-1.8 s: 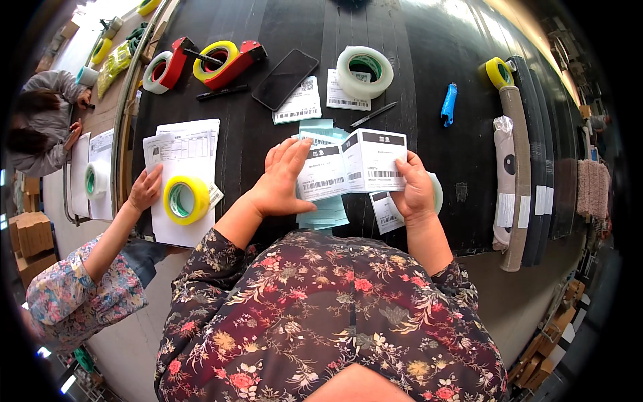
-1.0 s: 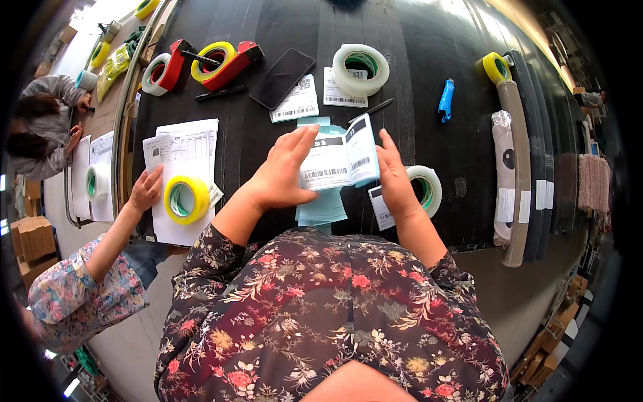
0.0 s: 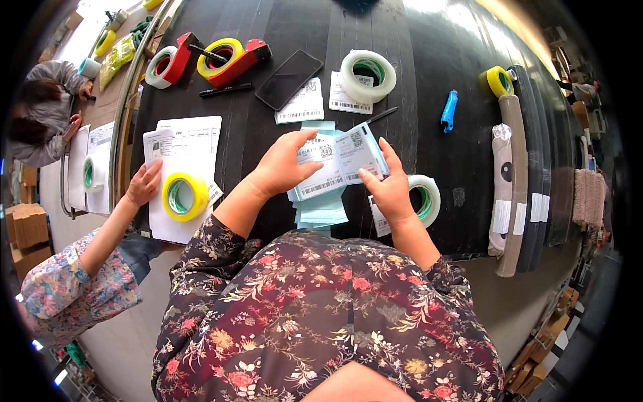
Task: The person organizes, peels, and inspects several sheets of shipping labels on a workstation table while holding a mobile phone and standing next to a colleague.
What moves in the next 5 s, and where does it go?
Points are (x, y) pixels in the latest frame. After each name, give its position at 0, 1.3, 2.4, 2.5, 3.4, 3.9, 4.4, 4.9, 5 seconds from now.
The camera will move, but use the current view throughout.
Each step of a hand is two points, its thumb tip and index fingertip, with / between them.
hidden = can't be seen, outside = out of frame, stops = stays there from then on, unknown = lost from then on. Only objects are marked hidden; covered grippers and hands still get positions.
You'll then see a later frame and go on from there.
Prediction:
folded labels with black headers: (377, 151) (345, 170) (369, 184) (370, 187) (366, 192) (361, 194) (371, 189) (360, 123) (336, 111)
folded stack of QR shipping labels: (327, 169) (312, 177) (311, 185) (311, 185) (306, 187) (306, 188) (308, 192) (303, 181) (303, 181)
left hand: (318, 164)/(315, 129) (327, 177)/(324, 119) (342, 161)/(341, 158) (343, 159)/(341, 156) (327, 175)/(328, 166) (317, 183)/(324, 167) (308, 184)/(313, 179) (286, 127)/(276, 100) (283, 109)/(264, 81)
right hand: (361, 172)/(378, 141) (339, 155)/(335, 136) (355, 156)/(355, 154) (355, 155)/(353, 154) (356, 170)/(359, 167) (356, 171)/(361, 168) (375, 166)/(378, 165) (379, 100)/(369, 104) (359, 93)/(349, 97)

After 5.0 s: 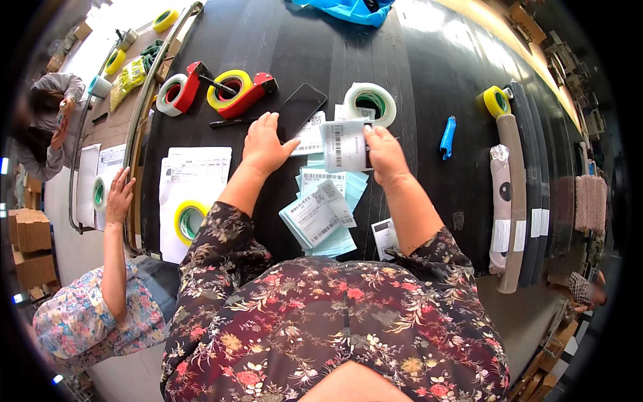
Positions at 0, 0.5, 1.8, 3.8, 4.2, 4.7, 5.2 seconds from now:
black smartphone: (297, 113) (300, 101) (308, 123) stops
folded labels with black headers: (347, 146) (322, 135) stops
folded stack of QR shipping labels: (316, 214) (316, 214) (329, 211) (330, 211) (326, 218) (330, 208) (329, 209)
left hand: (296, 142)/(277, 115) (291, 123)/(278, 111) (312, 244)/(294, 192) (287, 215)/(276, 186) (316, 203)/(310, 169) (282, 212)/(285, 188) (306, 202)/(314, 174)
right hand: (367, 127)/(358, 131) (334, 140)/(338, 122) (362, 200)/(364, 195) (367, 205)/(367, 185) (349, 222)/(351, 199) (373, 198)/(371, 184) (359, 206)/(361, 190)

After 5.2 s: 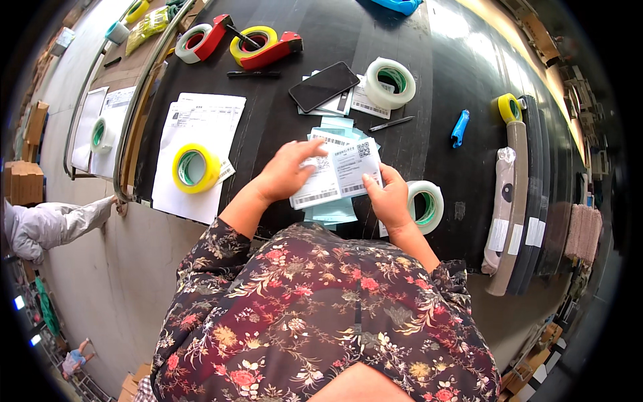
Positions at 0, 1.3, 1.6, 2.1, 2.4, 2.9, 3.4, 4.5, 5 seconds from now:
clear tape roll with green core: (390, 82) (390, 82) (390, 82) (390, 82) (390, 82) (390, 82) (390, 82) (392, 84) (407, 78)
folded stack of QR shipping labels: (339, 172) (344, 167) (342, 168) (360, 170) (355, 171) (357, 167) (354, 167) (351, 156) (362, 114)
left hand: (310, 167)/(322, 140) (325, 187)/(347, 166) (291, 167)/(291, 138) (327, 169)/(333, 133) (339, 163)/(342, 133) (336, 164)/(335, 136) (328, 159)/(330, 134) (333, 157)/(337, 136) (344, 113)/(348, 95)
right hand: (364, 178)/(367, 164) (364, 178)/(366, 163) (374, 172)/(380, 151) (374, 175)/(372, 164) (370, 174)/(365, 168) (373, 174)/(382, 152) (372, 173)/(375, 150) (383, 113)/(394, 95) (407, 99)/(409, 95)

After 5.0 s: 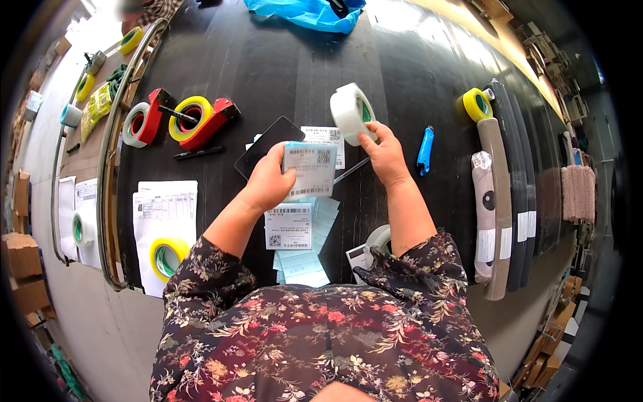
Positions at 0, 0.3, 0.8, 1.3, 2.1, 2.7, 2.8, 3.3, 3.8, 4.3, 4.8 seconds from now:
clear tape roll with green core: (353, 114) (370, 111) (352, 126) stops
folded stack of QR shipping labels: (309, 170) (330, 147) (325, 151) stops
single white shipping label: (289, 226) (289, 226) (289, 226) (292, 228) (291, 212) (307, 223) (305, 219) (318, 243) (325, 245) (316, 242) (325, 244)
white shipping label with blue backing: hidden hidden hidden hidden (266, 189) (260, 218) (261, 219) (265, 243) (282, 249) (275, 257) (279, 253)
left hand: (291, 171)/(293, 148) (315, 143)/(309, 119) (272, 165)/(272, 151) (276, 250)/(286, 217) (245, 200)/(248, 189) (253, 239)/(233, 197) (257, 247)/(235, 198) (252, 230)/(247, 204) (274, 237)/(275, 213) (285, 231)/(283, 229) (290, 227)/(288, 224)
right hand: (358, 136)/(361, 127) (373, 127)/(373, 123) (348, 151)/(352, 136) (319, 215)/(317, 202) (303, 212)/(308, 183) (317, 221)/(300, 209) (318, 222)/(304, 214) (318, 232)/(303, 217) (317, 229)/(298, 222) (298, 229)/(298, 222) (297, 223)/(296, 220)

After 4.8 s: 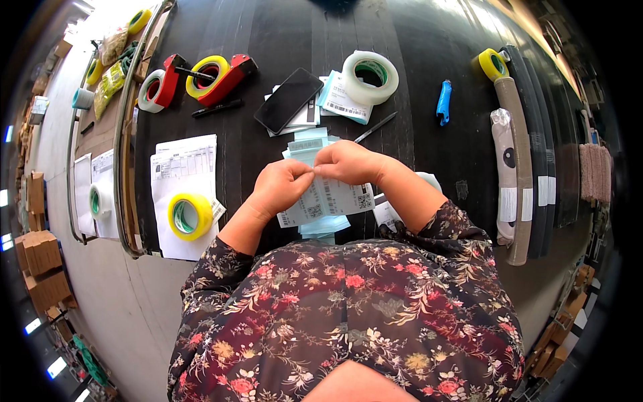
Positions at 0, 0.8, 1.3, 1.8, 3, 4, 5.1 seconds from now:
yellow tape roll: (190, 216) (190, 216) (190, 216) (190, 216) (190, 216) (188, 216) (203, 220)
single white shipping label: (348, 193) (346, 200) (346, 194) (334, 166) (347, 159) (239, 224) (236, 222)
white shipping label with blue backing: (300, 204) (297, 211) (300, 206) (296, 196) (299, 190) (294, 160) hidden
left hand: (311, 176)/(309, 174) (304, 189)/(300, 188) (299, 194)/(298, 189) (289, 189)/(286, 181) (283, 192)/(280, 175) (212, 228)/(200, 220) (228, 229)/(205, 221)
right hand: (318, 172)/(317, 170) (321, 182)/(326, 182) (333, 179)/(339, 182) (345, 172)/(337, 165) (356, 160)/(350, 155) (253, 205)/(244, 194) (264, 191)/(254, 172)

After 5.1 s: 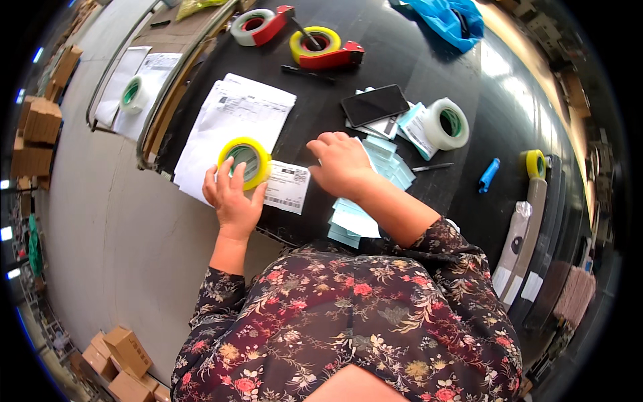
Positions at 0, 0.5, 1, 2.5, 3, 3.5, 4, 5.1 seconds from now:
yellow tape roll: (244, 164) (261, 168) stops
white shipping label with blue backing: hidden (354, 167) (375, 183) (401, 193) (424, 205) (418, 207) (417, 197) (377, 195)
creased light blue paper slip: hidden (382, 148) (382, 148) (382, 148) (383, 174) (382, 174) (326, 155) (295, 183)
left hand: (260, 186)/(244, 166) (340, 183)/(333, 143) (359, 201)/(358, 166) (354, 184)/(370, 151) (363, 167)/(382, 144) (369, 165)/(382, 149) (315, 116)/(321, 111) (299, 139)/(299, 117)
right hand: (316, 169)/(314, 148) (380, 191)/(410, 170) (373, 195)/(406, 180) (409, 202)/(408, 195) (433, 216)/(435, 207) (429, 213)/(432, 204) (430, 204)/(432, 193) (376, 193)/(416, 175)

